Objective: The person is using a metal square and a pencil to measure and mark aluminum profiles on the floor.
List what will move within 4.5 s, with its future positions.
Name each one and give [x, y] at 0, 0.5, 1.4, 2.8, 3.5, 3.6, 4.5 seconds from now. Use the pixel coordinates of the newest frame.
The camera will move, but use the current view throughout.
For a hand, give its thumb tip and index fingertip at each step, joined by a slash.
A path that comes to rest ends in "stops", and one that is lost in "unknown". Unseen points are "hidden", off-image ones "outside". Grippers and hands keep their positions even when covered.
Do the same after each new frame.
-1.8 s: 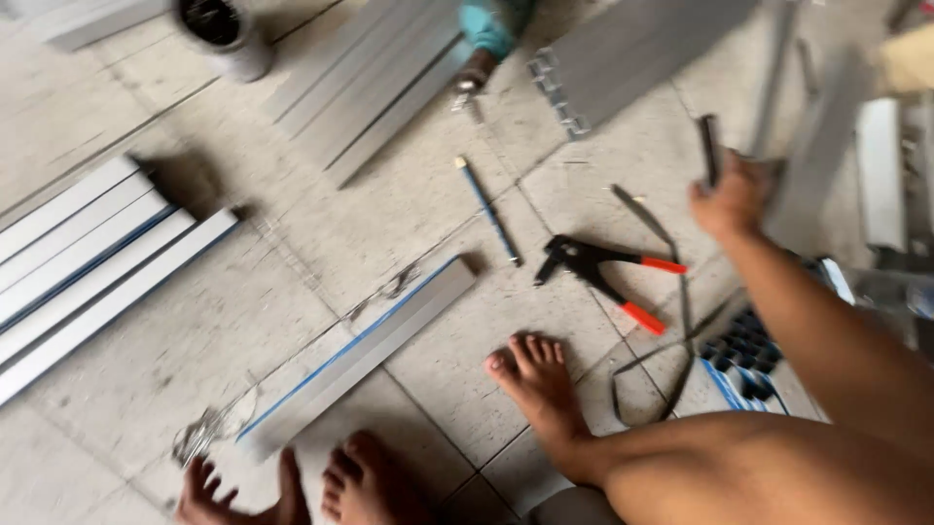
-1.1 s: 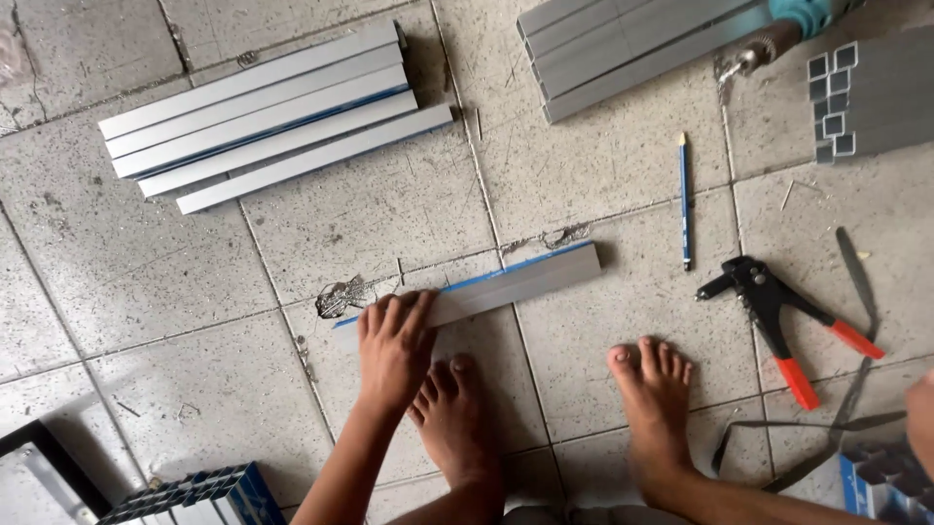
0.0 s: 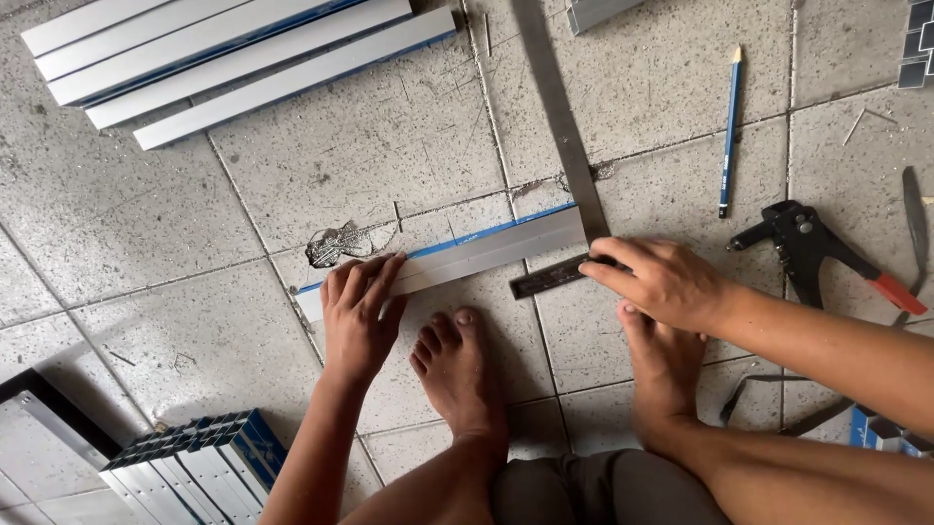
metal try square with black handle: [566, 146] [570, 142] [570, 148] [586, 135] [578, 143] [586, 144] [574, 170]
aluminum profile with blue edge: [442, 264] [442, 264] [438, 265] [456, 239] [461, 238] [469, 240] [483, 248]
left hand: [405, 290]/[405, 252] [407, 288]/[405, 251] [405, 283]/[412, 254] [416, 269]/[418, 233] [401, 276]/[417, 260] [426, 259]/[420, 257] [435, 278]/[428, 226]
right hand: [610, 269]/[590, 262] [600, 260]/[598, 203] [590, 257]/[584, 197] [615, 243]/[640, 171] [622, 234]/[637, 183] [608, 241]/[640, 178] [639, 234]/[660, 211]

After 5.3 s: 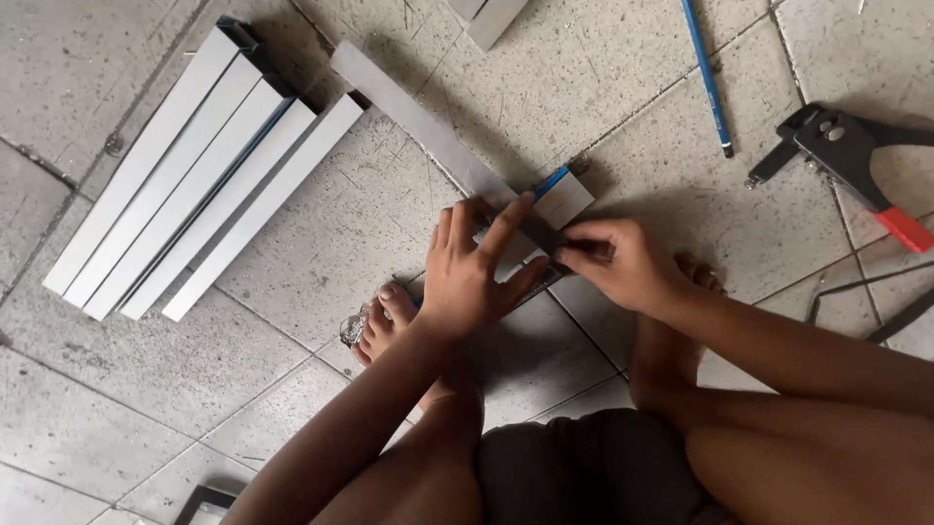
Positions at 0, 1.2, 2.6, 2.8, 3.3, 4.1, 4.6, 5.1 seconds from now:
blue pencil: [705, 66] [705, 66] [656, 137] [630, 172] [638, 204] [619, 229] [611, 228] [620, 246]
aluminum profile with blue edge: [493, 254] [486, 261] [470, 257] stops
left hand: [547, 255]/[529, 193] [547, 237]/[498, 174] [541, 242]/[495, 179] [538, 242]/[492, 181] [536, 237]/[491, 174] stops
right hand: [559, 258]/[561, 237] [556, 254]/[544, 256] [687, 146]/[660, 140] [679, 190]/[624, 175] [623, 213]/[599, 185] [583, 230]/[586, 224] [577, 228]/[577, 223] [588, 242]/[584, 241]

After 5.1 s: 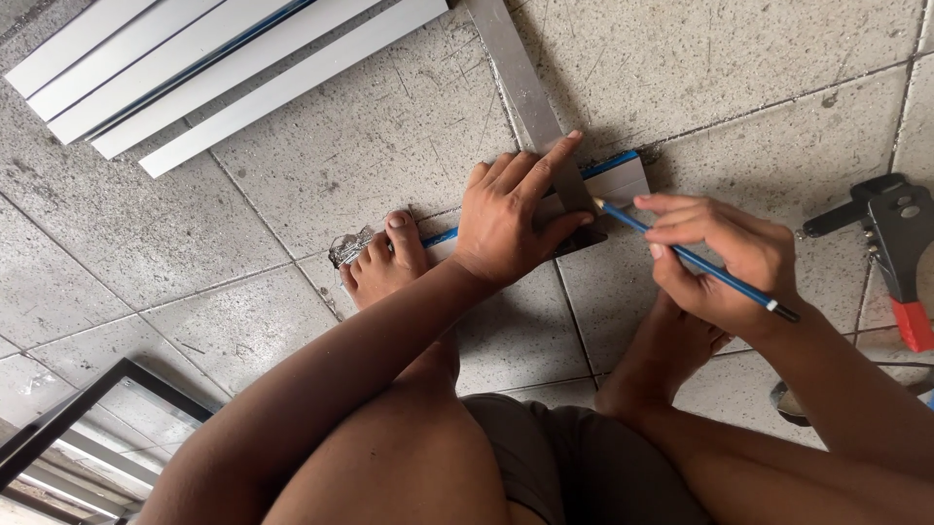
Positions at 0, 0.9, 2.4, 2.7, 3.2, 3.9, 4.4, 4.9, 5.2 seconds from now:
metal try square with black handle: [530, 99] [477, 120] [537, 102] [539, 97] [538, 98] [537, 97] [493, 113] [385, 176] [266, 233]
blue pencil: [696, 260] [743, 269] [710, 253] [702, 252] [695, 254] [692, 265] [740, 291] [713, 209] [657, 184]
aluminum profile with blue edge: [498, 222] [498, 222] [498, 222] [498, 222] [498, 222] [498, 222] [498, 222] [498, 222] [482, 236]
left hand: [593, 217]/[574, 132] [528, 245]/[519, 168] [590, 215]/[579, 126] [585, 216]/[580, 124] [593, 215]/[581, 122] [593, 213]/[578, 120] [544, 229]/[535, 143] [461, 333]/[433, 253] [374, 379]/[337, 330]
right hand: [655, 244]/[656, 242] [703, 254]/[686, 220] [649, 229]/[649, 213] [647, 223]/[643, 210] [639, 217]/[630, 204] [639, 224]/[627, 219] [671, 255]/[674, 249] [646, 196]/[652, 183] [617, 203]/[608, 167]

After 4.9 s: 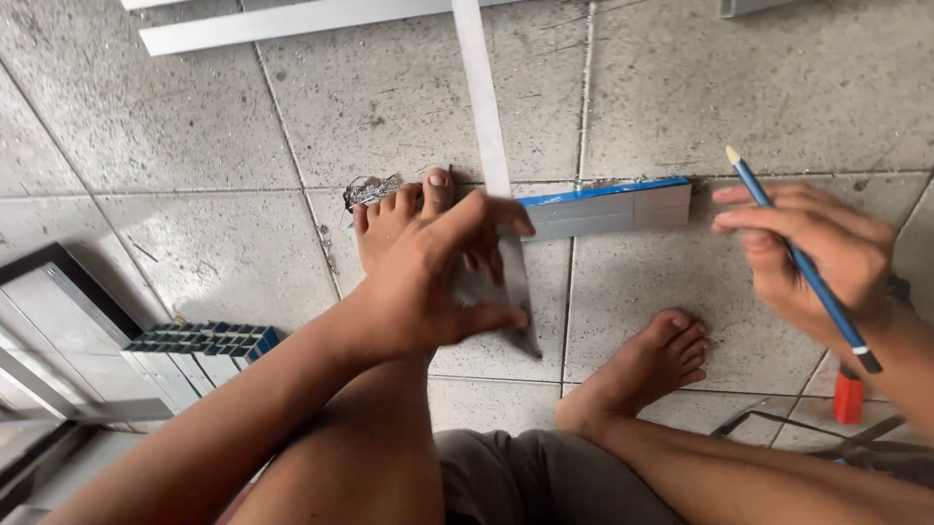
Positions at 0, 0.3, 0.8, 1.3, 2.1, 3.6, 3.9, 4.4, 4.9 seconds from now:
metal try square with black handle: [489, 139] [368, 160] [340, 200] [199, 283] [366, 193] [482, 116] [463, 116] [495, 120] [501, 124]
blue pencil: [803, 260] [741, 224] [678, 214] [678, 200] outside [870, 285] [793, 285] [695, 267] [737, 278]
aluminum profile with blue edge: [533, 217] [515, 229] [532, 214] [511, 209] [462, 231] stops
left hand: [512, 320]/[522, 232] [440, 346]/[428, 285] [402, 323]/[411, 243] [346, 388]/[309, 308] [450, 329]/[448, 257] [502, 256]/[505, 175] [518, 262]/[493, 156] [506, 275]/[493, 182] [511, 273]/[497, 184]
right hand: [728, 232]/[730, 222] [678, 232]/[686, 196] [641, 222]/[631, 195] [643, 214]/[637, 189] [680, 287]/[697, 243] [556, 167]/[622, 157] [590, 161]/[636, 147] [674, 273]/[640, 253] [575, 169]/[637, 150]

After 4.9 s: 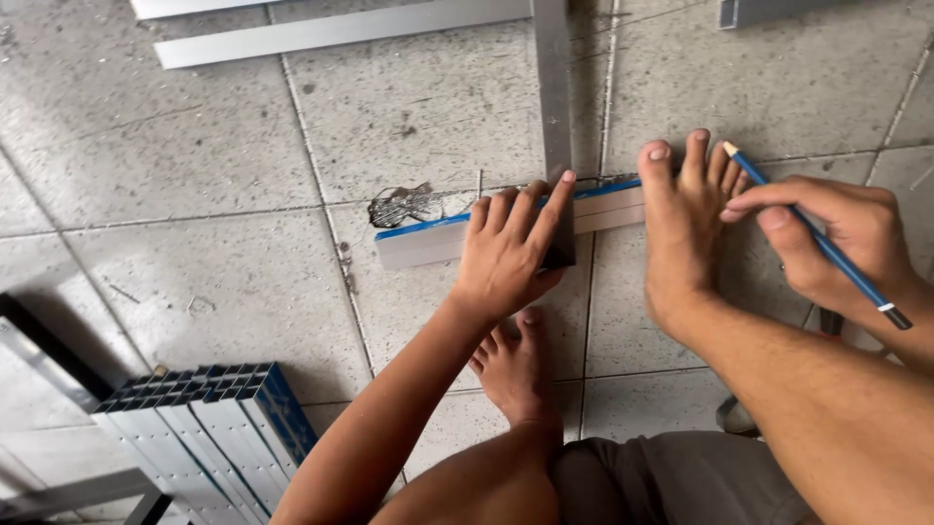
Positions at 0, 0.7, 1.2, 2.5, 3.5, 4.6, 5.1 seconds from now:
metal try square with black handle: [556, 117] [564, 112] [553, 114] [552, 111] [550, 95] [541, 108] [524, 118]
blue pencil: [817, 236] [904, 240] [757, 226] [880, 187] [793, 141] [768, 157] [750, 161]
aluminum profile with blue edge: [525, 225] [555, 215] [541, 221] [532, 221] [521, 220] stops
left hand: [559, 264]/[565, 174] [570, 258]/[578, 169] [560, 260]/[569, 172] [562, 257]/[562, 169] [573, 251]/[564, 154] unknown
right hand: [659, 151]/[689, 135] [878, 153]/[842, 135] [735, 219]/[748, 202] [823, 169]/[878, 148] [744, 136]/[771, 106] [723, 153]/[747, 121] [705, 156]/[726, 132]

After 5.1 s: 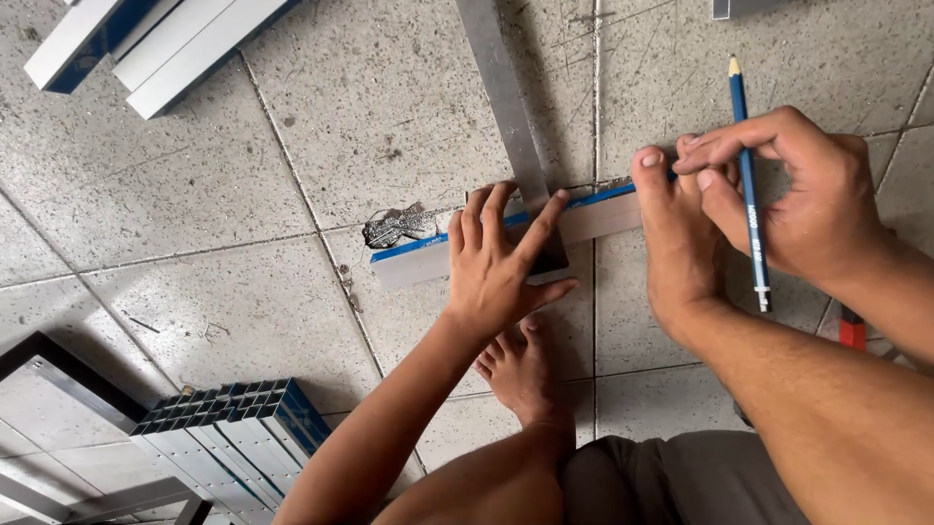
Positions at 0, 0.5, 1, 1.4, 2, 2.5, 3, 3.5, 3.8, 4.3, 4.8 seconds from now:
metal try square with black handle: [514, 131] [536, 132] [539, 138] [540, 138] [540, 140] [540, 142] [543, 144] [541, 144] [541, 145] [540, 144] [503, 149]
blue pencil: [750, 184] [685, 234] [675, 274] [670, 282] [668, 283] [664, 258] [668, 255] [667, 254] [664, 250] [691, 183] [702, 211]
left hand: [570, 281]/[558, 194] [569, 272]/[557, 190] [573, 272]/[558, 192] [568, 273]/[556, 191] [567, 272]/[554, 191] [565, 273]/[554, 192] [566, 275]/[553, 194] [567, 276]/[553, 195] [564, 275]/[551, 195] [564, 276]/[550, 194] [541, 280]/[514, 200]
right hand: [702, 176]/[722, 154] [656, 225]/[633, 191] [638, 262]/[621, 243] [628, 275]/[611, 260] [626, 275]/[606, 263] [619, 261]/[604, 258] [621, 260]/[606, 260] [620, 259]/[606, 260] [614, 256]/[602, 256] [623, 198]/[610, 193] [640, 223]/[620, 215]

